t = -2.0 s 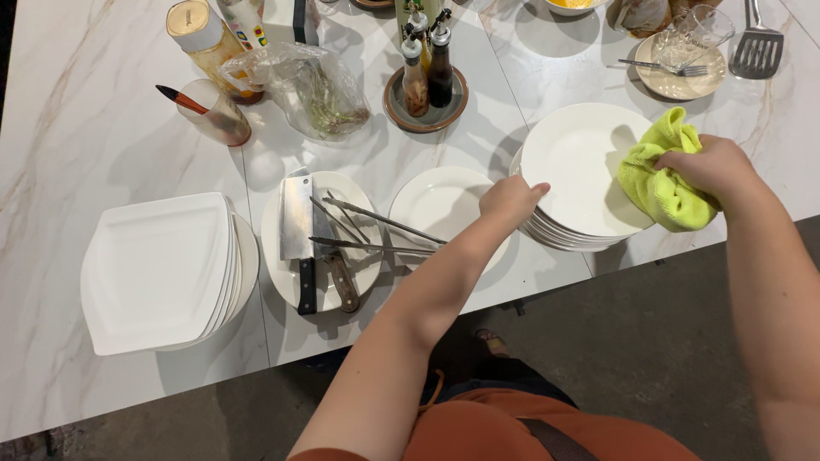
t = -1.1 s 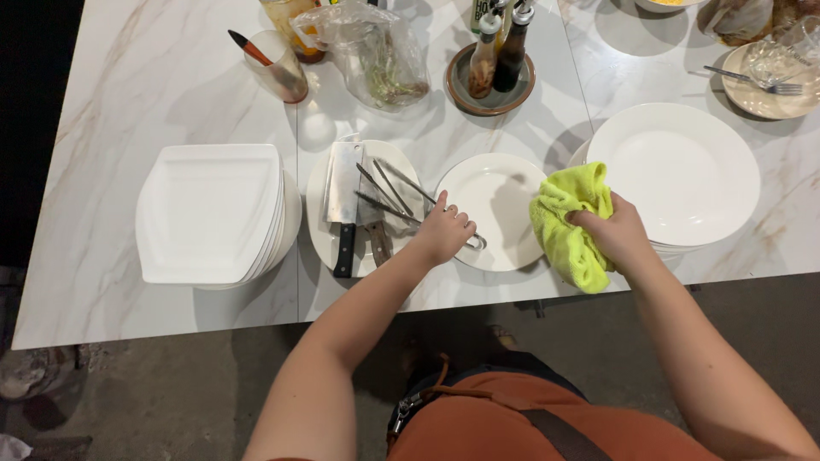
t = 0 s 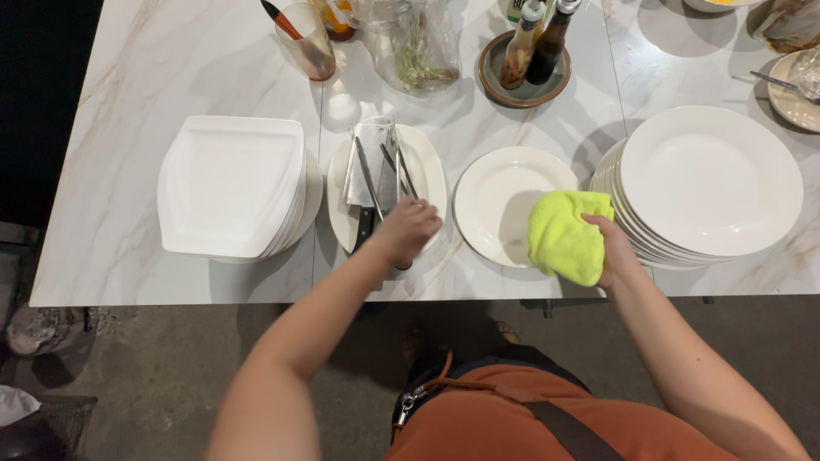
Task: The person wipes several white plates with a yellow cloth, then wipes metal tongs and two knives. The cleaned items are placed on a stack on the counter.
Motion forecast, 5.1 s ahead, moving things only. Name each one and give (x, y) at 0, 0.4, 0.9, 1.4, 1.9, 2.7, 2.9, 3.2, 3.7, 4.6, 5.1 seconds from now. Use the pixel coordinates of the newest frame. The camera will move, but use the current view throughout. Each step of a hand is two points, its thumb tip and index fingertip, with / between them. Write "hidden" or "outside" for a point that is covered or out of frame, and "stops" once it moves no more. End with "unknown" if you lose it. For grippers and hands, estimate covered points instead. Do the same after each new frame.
yellow cloth: (568, 234) (571, 243) (677, 210) (564, 150) (538, 136) (488, 153) (482, 219) (535, 229) (482, 135) (586, 219) (542, 207)
round white plate: (515, 206) (517, 203) (523, 187) (533, 176) (524, 207) (517, 179) (498, 163) (477, 174) (496, 199) (506, 170) (493, 195)
left hand: (421, 232)/(432, 224) (499, 255)/(504, 248) (502, 217)/(509, 212) (522, 175)/(528, 165) (496, 175)/(499, 193) (468, 176)/(480, 175) (432, 172)/(451, 166) (412, 178)/(427, 165) (453, 179)/(465, 173) (418, 177)/(441, 169) (421, 151)/(467, 175)
right hand: (587, 218)/(568, 215) (593, 225)/(571, 222) (721, 191)/(684, 170) (559, 183)/(583, 134) (548, 151)/(549, 123) (495, 182)/(499, 150) (481, 239)/(480, 214) (530, 237)/(538, 225) (499, 156)/(494, 135) (607, 167)/(559, 165) (543, 243)/(548, 218)

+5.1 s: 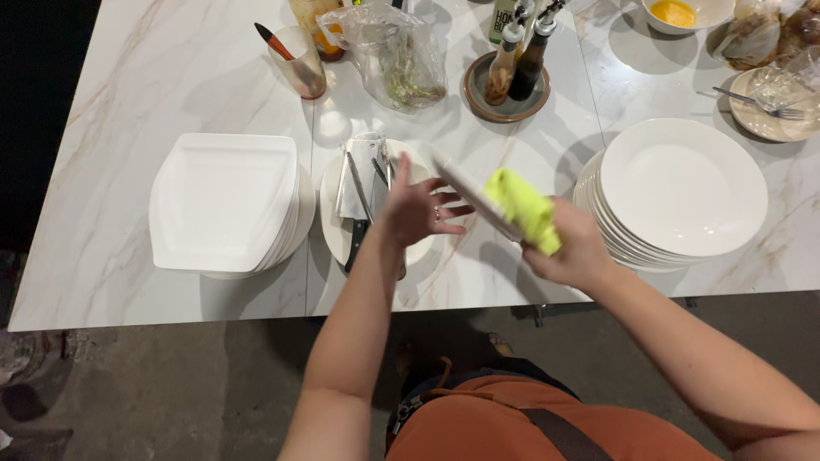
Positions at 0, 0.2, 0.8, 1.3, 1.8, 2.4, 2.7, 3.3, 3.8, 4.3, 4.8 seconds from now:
yellow cloth: (523, 209) (508, 251) (492, 173) (510, 208) (470, 195) (475, 266) (521, 184) (445, 233) (453, 175) (494, 178) (474, 229)
round white plate: (477, 199) (478, 217) (478, 221) (475, 215) (484, 227) (460, 205) (468, 212) (463, 213) (479, 238) (469, 228) (451, 214)
left hand: (408, 159)/(452, 182) (418, 182)/(449, 190) (428, 208)/(451, 203) (415, 213)/(441, 205) (433, 221)/(453, 212) (409, 214)/(430, 206) (416, 218)/(435, 210) (410, 217)/(436, 207) (437, 230)/(449, 217) (418, 231)/(437, 221) (401, 228)/(421, 213)
right hand: (525, 243)/(529, 219) (518, 277)/(504, 252) (479, 181)/(494, 149) (522, 234)/(523, 201) (484, 210)/(476, 180) (468, 274)/(473, 264) (518, 180)/(528, 171) (460, 266)/(440, 226) (463, 209)/(460, 169) (513, 195)/(505, 171) (493, 258)/(482, 223)

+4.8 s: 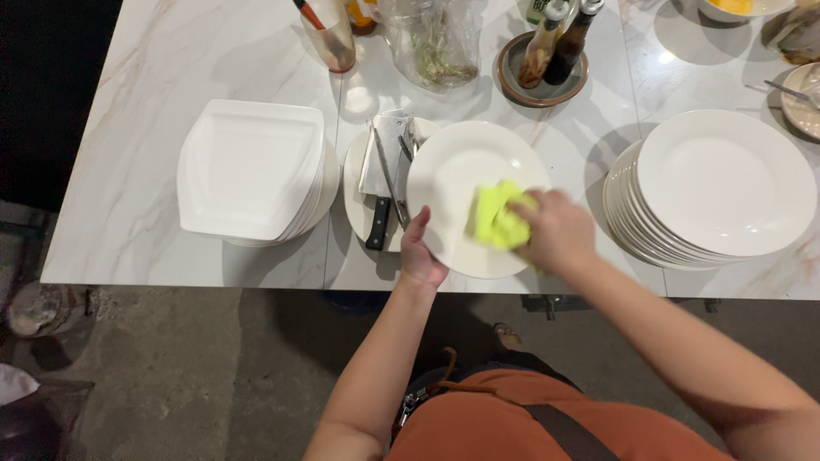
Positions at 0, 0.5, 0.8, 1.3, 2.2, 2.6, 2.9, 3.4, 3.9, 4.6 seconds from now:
yellow cloth: (501, 215) (463, 237) (514, 250) (529, 195) (488, 258) (519, 136) (453, 209) (543, 179) (450, 192) (563, 181)
round white plate: (478, 199) (483, 212) (474, 204) (492, 219) (460, 202) (498, 220) (497, 210) (501, 220) (518, 230) (479, 217)
left hand: (426, 209)/(446, 196) (431, 214)/(456, 207) (417, 207)/(442, 197) (434, 205)/(458, 200) (403, 213)/(430, 199) (444, 215)/(469, 210) (429, 210)/(458, 195) (438, 215)/(469, 206) (460, 218)/(474, 205) (432, 223)/(448, 208)
right hand: (518, 247)/(510, 209) (482, 260)/(460, 232) (541, 262)/(516, 245) (546, 190)/(529, 176) (510, 275)/(489, 247) (518, 148)/(530, 127) (464, 239)/(461, 203) (550, 188)/(559, 159) (466, 218)/(457, 182) (558, 181)/(558, 165)

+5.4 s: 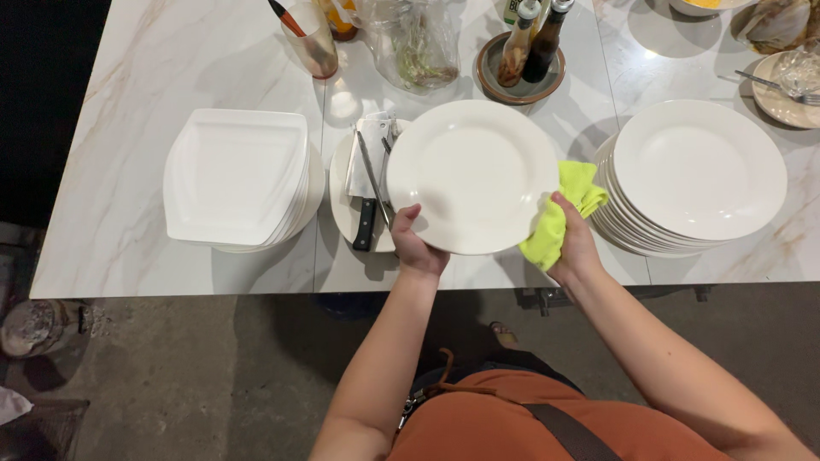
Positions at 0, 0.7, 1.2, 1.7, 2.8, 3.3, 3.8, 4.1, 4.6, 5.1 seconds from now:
yellow cloth: (564, 211) (761, 210) outside (772, 237) (520, 236) (448, 224) (466, 225) (516, 228) (578, 214) (537, 162)
round white plate: (473, 177) (659, 171) (684, 170) (689, 174) (702, 169) stops
large metal tongs: (374, 182) (374, 182) (374, 182) (374, 182) (383, 180) (381, 178) (401, 181) (448, 175) (477, 169) (513, 216)
white oval plate: (374, 186) (374, 186) (374, 186) (374, 186) (374, 186) (385, 187) (413, 189) (464, 186) (500, 180) (502, 182)
black-handled cleaver: (364, 181) (364, 181) (364, 181) (364, 181) (364, 181) (363, 178) (395, 179) (445, 176) (483, 162) (492, 160)
wooden-handled cleaver: (400, 214) (400, 214) (400, 214) (400, 214) (400, 214) (396, 220) (425, 216) (475, 213) (509, 203) (513, 215)
left hand: (415, 207)/(430, 186) (570, 195)/(579, 197) (617, 195)/(625, 196) (625, 201)/(613, 215) (402, 208)/(382, 194) (389, 215)/(362, 195) (409, 219)/(376, 197) (453, 215)/(423, 191) (479, 210)/(450, 183) (507, 248)/(509, 228)
right hand: (558, 197)/(543, 192) (733, 206)/(755, 193) outside (805, 233)/(782, 216) (525, 235)/(512, 228) (454, 217)/(438, 222) (471, 222)/(462, 223) (523, 225)/(513, 226) (572, 217)/(582, 203) (558, 182)/(549, 155)

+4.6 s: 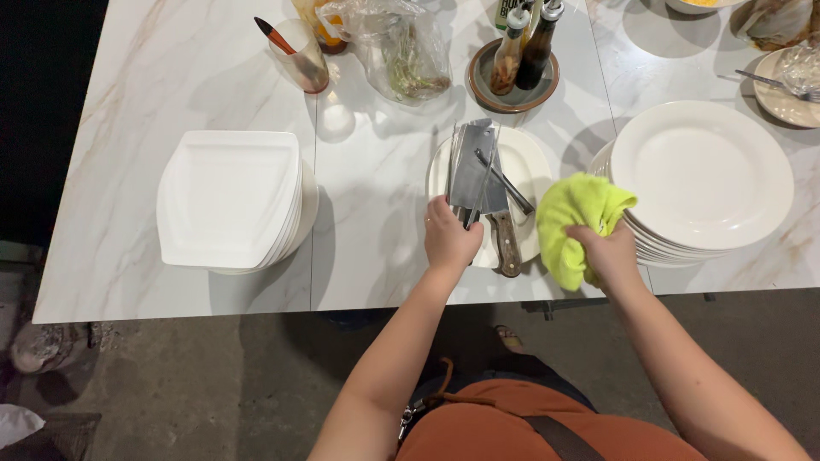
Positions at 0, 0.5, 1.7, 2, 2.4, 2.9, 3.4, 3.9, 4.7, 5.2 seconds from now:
yellow cloth: (577, 224) (530, 175) (549, 153) (530, 187) (537, 227) (528, 234) (516, 236) (471, 224) (474, 277) (484, 214)
large metal tongs: (470, 183) (508, 231) (507, 221) (510, 227) (511, 226) (502, 220) (508, 210) (458, 187) (444, 184) (459, 184)
left hand: (475, 223)/(444, 197) (503, 263)/(506, 241) (489, 284)/(501, 259) (491, 290)/(502, 264) (483, 281)/(486, 249) (480, 271)/(486, 246) (492, 266)/(495, 242) (427, 201)/(478, 206) (466, 199)/(472, 194) (468, 214)/(477, 203)
right hand: (571, 229)/(580, 212) (553, 194)/(541, 168) (557, 184)/(548, 177) (546, 211)/(541, 203) (554, 219)/(534, 205) (549, 222)/(527, 202) (505, 232)/(506, 224) (493, 255)/(469, 222) (492, 293)/(458, 283) (502, 251)/(488, 234)

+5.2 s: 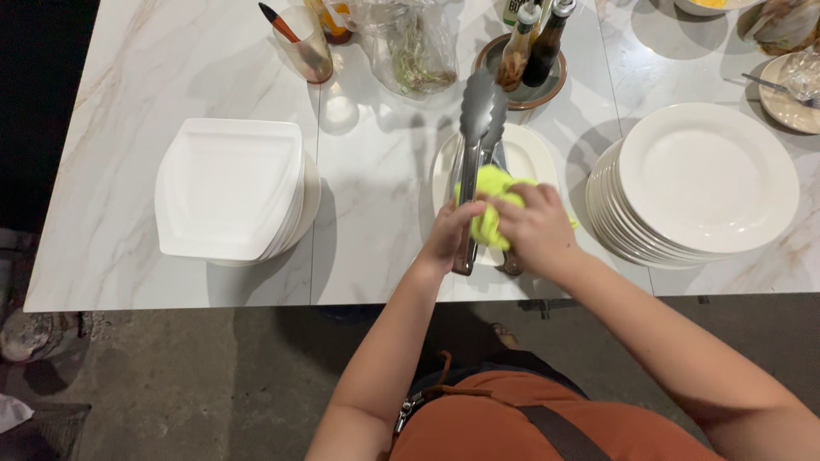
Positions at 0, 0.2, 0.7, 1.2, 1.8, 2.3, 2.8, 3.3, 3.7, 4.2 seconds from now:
yellow cloth: (497, 205) (498, 235) (497, 197) (521, 170) (542, 160) (556, 162) (546, 170) (542, 181) (571, 144) (561, 171)
large metal tongs: (473, 173) (469, 178) (474, 179) (488, 188) (490, 199) (500, 206) (486, 206) (493, 197) (507, 208) (521, 214)
left hand: (480, 203)/(489, 193) (476, 196)/(484, 197) (486, 191)/(489, 207) (496, 208)/(479, 216) (486, 231)/(484, 234) (494, 236)/(495, 230) (468, 247)/(470, 229) (471, 244)/(477, 234) (479, 254)/(479, 233) (512, 263)/(498, 253)
right hand: (513, 242)/(500, 225) (504, 265)/(487, 259) (510, 209)/(485, 201) (537, 170)/(520, 156) (554, 170)/(548, 145) (548, 150)/(547, 146) (536, 196)/(529, 186) (527, 204)/(515, 195) (569, 150)/(570, 133) (567, 151)/(563, 148)

